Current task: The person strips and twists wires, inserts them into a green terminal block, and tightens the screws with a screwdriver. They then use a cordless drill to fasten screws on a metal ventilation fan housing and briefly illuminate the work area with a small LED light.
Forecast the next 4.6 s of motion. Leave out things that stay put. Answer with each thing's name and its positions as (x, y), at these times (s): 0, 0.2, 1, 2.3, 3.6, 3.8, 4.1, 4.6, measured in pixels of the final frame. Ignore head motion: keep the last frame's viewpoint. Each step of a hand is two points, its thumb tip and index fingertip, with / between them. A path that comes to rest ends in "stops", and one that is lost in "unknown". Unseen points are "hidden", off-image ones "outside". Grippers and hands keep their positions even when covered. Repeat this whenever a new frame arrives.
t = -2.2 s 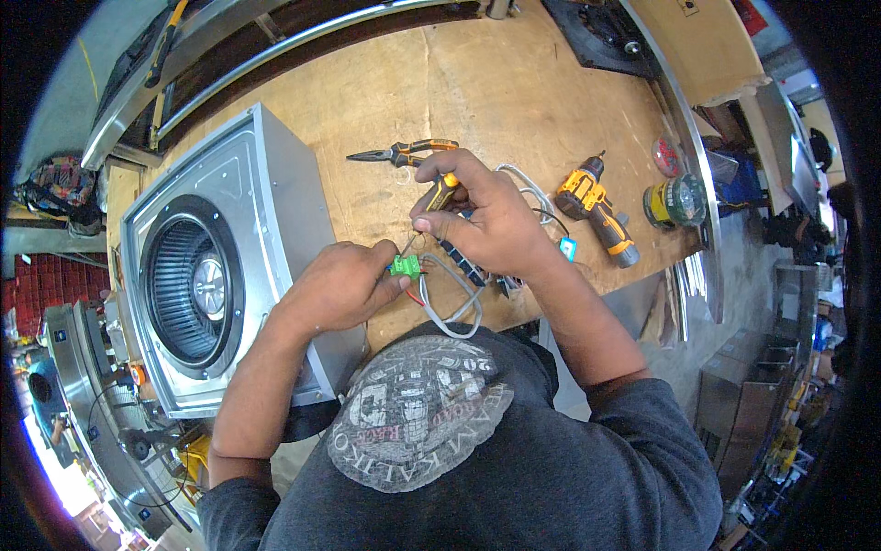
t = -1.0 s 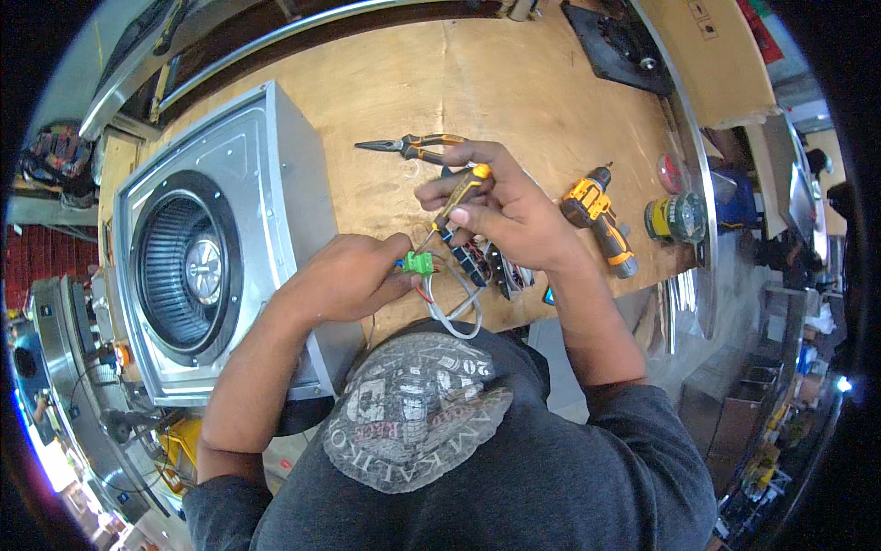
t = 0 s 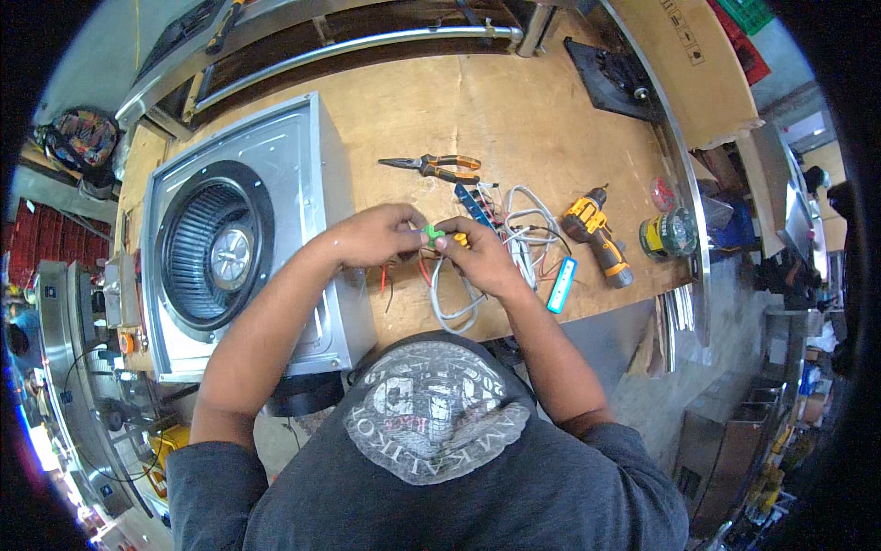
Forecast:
yellow and black screwdriver: (460, 240) (474, 241) (483, 248) (475, 234) (473, 252) (464, 255) (485, 245) (480, 265)
green terminal block: (432, 234) (450, 236) (458, 244) (437, 274) hidden hidden hidden (465, 254)
bunch of blue, red and black wires: (388, 267) (408, 244) (427, 241) (412, 264) (417, 273) (416, 276) (415, 274) (433, 255)
left hand: (424, 240)/(422, 236) (410, 239)/(418, 226) (416, 250)/(419, 231) (435, 242)/(430, 235) (431, 248)/(420, 238) (430, 253)/(421, 243) (438, 257)/(428, 245) (436, 244)/(437, 239)
right hand: (432, 244)/(434, 234) (452, 240)/(448, 233) (463, 249)/(458, 241) (452, 237)/(457, 241) (448, 248)/(452, 237) (443, 248)/(450, 240) (455, 241)/(455, 251) (452, 266)/(461, 244)

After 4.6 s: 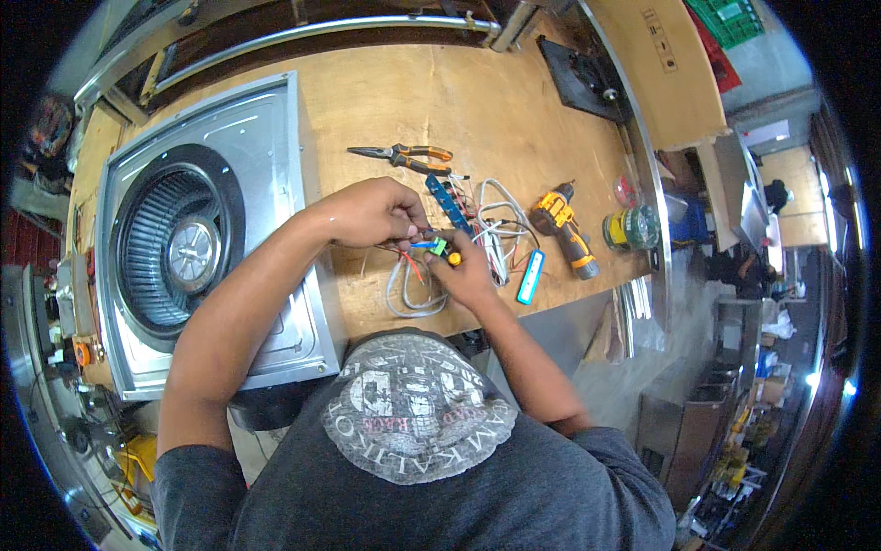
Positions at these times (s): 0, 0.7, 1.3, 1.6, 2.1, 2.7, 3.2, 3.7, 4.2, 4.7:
yellow and black screwdriver: (453, 258) (473, 252) (470, 256) (467, 251) (458, 252) (507, 189) (477, 201) stops
bunch of blue, red and black wires: (410, 248) (422, 241) (421, 246) (420, 244) (393, 257) (415, 233) stops
right hand: (425, 259)/(433, 236) (450, 261)/(458, 238) (451, 267)/(460, 248) (450, 264)/(458, 245) (443, 268)/(451, 246) (499, 183)/(497, 170) (473, 193)/(485, 185) (485, 200)/(478, 190) (469, 204)/(470, 182) (463, 209)/(461, 171)

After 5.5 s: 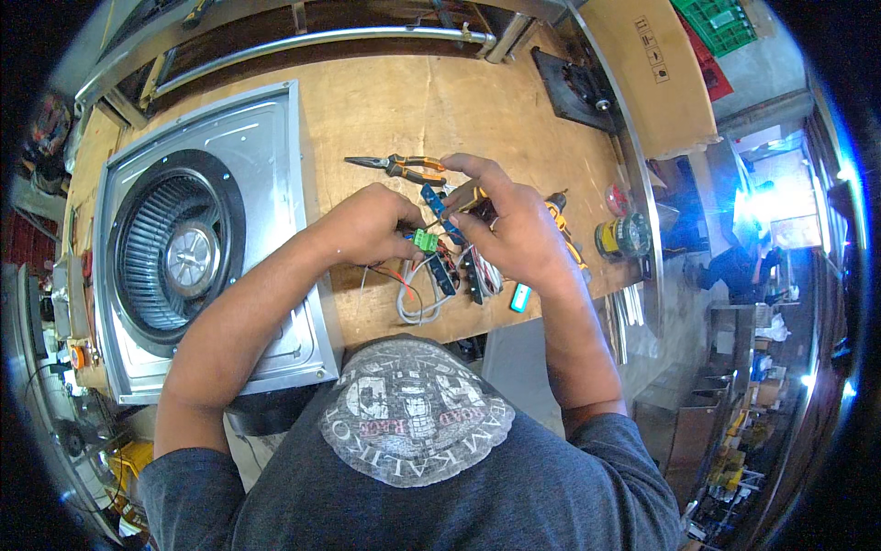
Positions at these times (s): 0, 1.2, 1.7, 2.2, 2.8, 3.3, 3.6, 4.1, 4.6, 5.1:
yellow and black screwdriver: (465, 204) (458, 194) (462, 190) (463, 193) (461, 198) (486, 193) (445, 237) (452, 229) stops
green terminal block: (425, 241) (424, 239) (423, 238) (424, 238) (421, 239) (419, 225) (422, 229) (428, 222) stops
bunch of blue, red and black wires: (407, 237) (406, 234) (404, 234) (405, 234) (404, 234) (400, 225) (403, 229) (399, 229) (394, 226) (403, 227)
left hand: (414, 258)/(410, 232) (411, 256)/(408, 231) (412, 257)/(405, 232) (409, 254)/(406, 231) (412, 256)/(401, 232) (410, 244)/(404, 222) (413, 242)/(409, 219) (395, 271)/(403, 255) (389, 251)/(378, 243) (391, 245)/(384, 237)
right hand: (463, 221)/(451, 165) (442, 210)/(437, 154) (442, 205)/(447, 151) (443, 205)/(456, 147) (450, 214)/(451, 171) (472, 202)/(486, 166) (430, 246)/(436, 212) (433, 243)/(434, 220) (429, 235)/(429, 214) (428, 232)/(423, 215)

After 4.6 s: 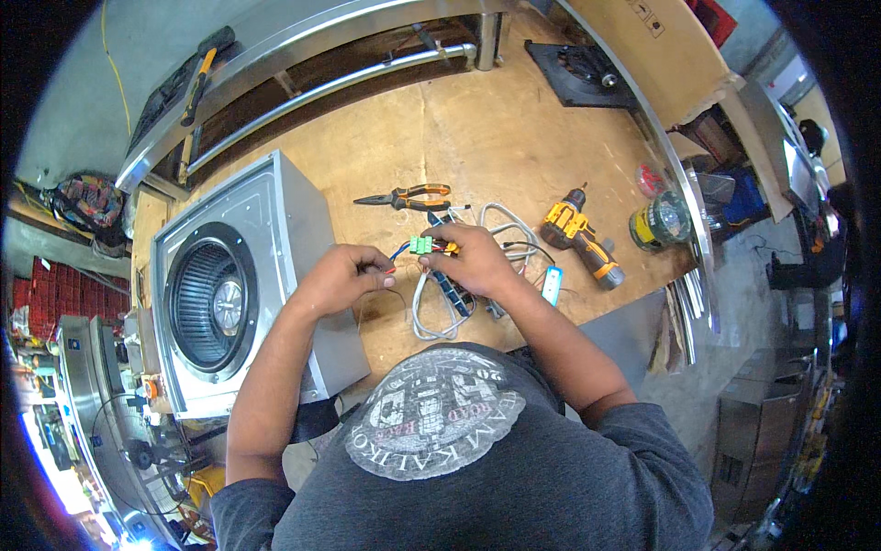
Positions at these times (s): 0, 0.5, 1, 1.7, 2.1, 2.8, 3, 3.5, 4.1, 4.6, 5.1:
yellow and black screwdriver: (447, 248) (452, 249) (444, 250) (454, 245) (448, 248) (446, 253) (445, 254) (444, 252) (439, 256) (457, 211) (422, 232)
green terminal block: (421, 245) (427, 245) (418, 249) (430, 239) (422, 243) (422, 252) (421, 252) (420, 251) (413, 258) (411, 267) (410, 269)
left hand: (391, 282)/(384, 276) (391, 276)/(386, 269) (393, 275)/(383, 267) (401, 310)/(400, 287) (403, 321)/(402, 308) (393, 268)/(380, 270) (391, 269)/(379, 271) (393, 273)/(382, 274) (403, 279)/(398, 254) (403, 279)/(394, 263) (401, 283)/(395, 266)
right hand: (424, 261)/(427, 240) (427, 259)/(425, 242) (423, 263)/(417, 243) (428, 250)/(427, 240) (424, 256)/(423, 243) (422, 264)/(416, 251) (422, 264)/(415, 251) (421, 264)/(416, 248) (417, 271)/(412, 252) (443, 183)/(431, 166) (416, 203)/(405, 197)

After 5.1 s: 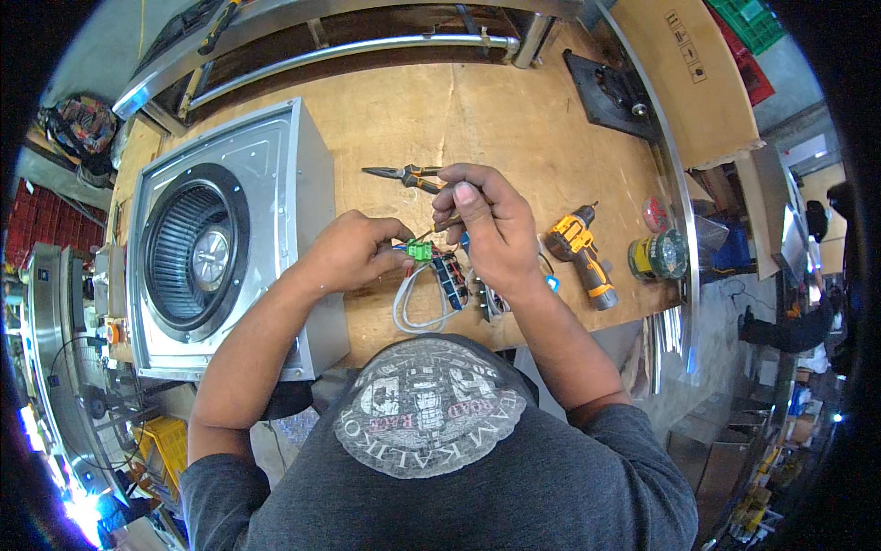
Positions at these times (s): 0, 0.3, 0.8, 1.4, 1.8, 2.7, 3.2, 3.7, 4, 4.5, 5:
yellow and black screwdriver: (453, 218) (458, 216) (452, 214) (449, 206) (447, 201) (437, 194) (432, 193) (463, 198) (442, 228) (446, 247) (443, 249)
green terminal block: (420, 251) (418, 249) (416, 242) (411, 242) (412, 244) (404, 236) (403, 235) (414, 234) (425, 227) (429, 245) (426, 246)
bunch of blue, red and black wires: (401, 248) (399, 247) (395, 243) (392, 241) (392, 240) (384, 237) (383, 237) (394, 233) (403, 227) (412, 250) (411, 256)
left hand: (409, 264)/(404, 245) (408, 262)/(402, 244) (407, 257)/(400, 236) (403, 256)/(395, 239) (401, 258)/(395, 238) (395, 248)/(389, 231) (396, 246)/(387, 233) (401, 241)/(394, 231) (393, 226)/(397, 219) (400, 253)/(399, 245) (401, 259)/(399, 248)
right hand: (456, 187)/(441, 177) (446, 200)/(439, 174) (443, 230)/(426, 187) (429, 220)/(430, 160) (430, 216)/(431, 160) (422, 212)/(424, 158) (423, 209)/(417, 166) (441, 211)/(438, 181) (416, 240)/(420, 216) (428, 259)/(419, 232) (430, 259)/(417, 229)

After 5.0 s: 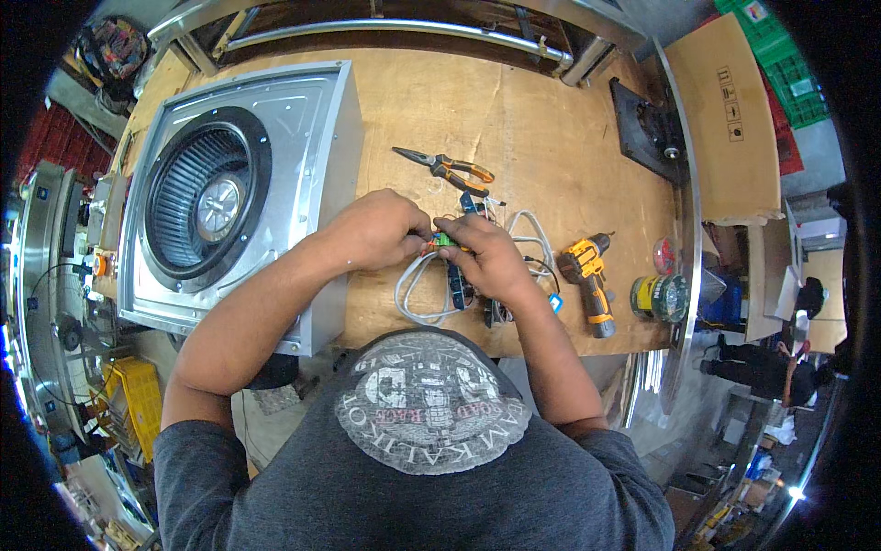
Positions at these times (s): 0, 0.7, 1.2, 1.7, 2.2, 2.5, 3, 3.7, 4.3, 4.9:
yellow and black screwdriver: (461, 247) (462, 244) (462, 240) (462, 242) (503, 203) (480, 217) (474, 219) (454, 208) (450, 199) (447, 197)
green terminal block: (445, 240) (445, 238) (445, 239) (441, 239) (432, 253) (434, 252) (434, 252) (429, 239) stops
bunch of blue, red and black wires: (428, 247) (429, 240) (425, 237) (423, 238) (414, 244) (418, 244) (418, 243) (414, 232) stops
left hand: (418, 248)/(417, 237) (422, 243)/(422, 230) (421, 244)/(423, 226) (426, 251)/(422, 225) (420, 269)/(417, 242) (421, 271)/(420, 241) (420, 266)/(423, 236) (418, 256)/(414, 229) stops
right hand: (446, 253)/(439, 221) (441, 251)/(446, 232) (437, 252)/(444, 234) (438, 248)/(438, 228) (510, 178)/(498, 156) (474, 188)/(465, 172) (445, 221)/(438, 193) (434, 230)/(431, 165) (435, 213)/(430, 163) (433, 213)/(430, 169)

